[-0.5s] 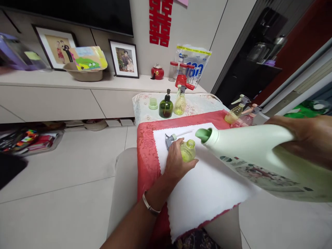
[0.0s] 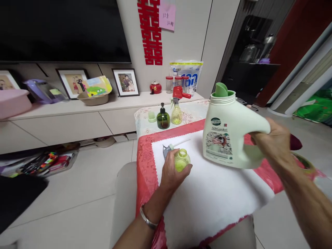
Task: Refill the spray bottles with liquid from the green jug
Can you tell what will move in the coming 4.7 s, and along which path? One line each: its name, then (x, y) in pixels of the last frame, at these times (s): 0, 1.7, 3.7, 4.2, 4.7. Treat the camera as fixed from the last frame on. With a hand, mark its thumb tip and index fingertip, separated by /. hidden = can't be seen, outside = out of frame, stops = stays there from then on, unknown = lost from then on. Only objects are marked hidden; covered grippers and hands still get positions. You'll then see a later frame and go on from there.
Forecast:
pale green detergent jug: (231, 133) (213, 132) stops
grey trigger spray head: (168, 150) (169, 148) hidden (189, 130) (180, 144)
left hand: (188, 164)/(180, 151) (169, 152)/(170, 148) (181, 157)/(176, 144) (185, 158)/(183, 150) (184, 159)/(182, 150)
right hand: (251, 131)/(249, 128) (239, 178)/(246, 163) unknown

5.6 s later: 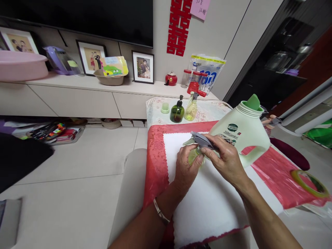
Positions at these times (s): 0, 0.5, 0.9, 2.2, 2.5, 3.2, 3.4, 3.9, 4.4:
grey trigger spray head: (201, 141) (204, 142) (205, 141) (207, 143) stops
right hand: (203, 147)/(199, 137) (202, 152)/(203, 135) (202, 153)/(200, 138) (201, 153)/(200, 145) (199, 152)/(202, 146) (198, 156)/(203, 148) (201, 161)/(204, 149) (215, 147)/(218, 137) (212, 145)/(212, 140)

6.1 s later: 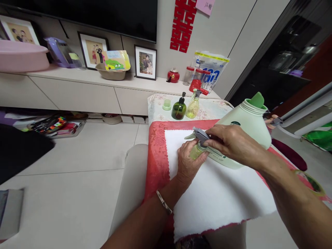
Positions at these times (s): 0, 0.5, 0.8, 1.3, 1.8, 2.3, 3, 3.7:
grey trigger spray head: (202, 137) (204, 138) (205, 138) (208, 140) stops
left hand: (206, 150)/(201, 141) (203, 150)/(202, 144) (201, 149)/(202, 144) (197, 149)/(200, 143) (195, 148)/(197, 142) (194, 147)/(198, 142) (201, 150)/(199, 144) (199, 149)/(191, 138)
right hand: (204, 141)/(210, 142) (208, 144)/(204, 139) (204, 151)/(198, 142) (203, 149)/(201, 143) (200, 150)/(201, 145) (198, 150)/(201, 145) (203, 152)/(203, 146) (203, 150)/(200, 142)

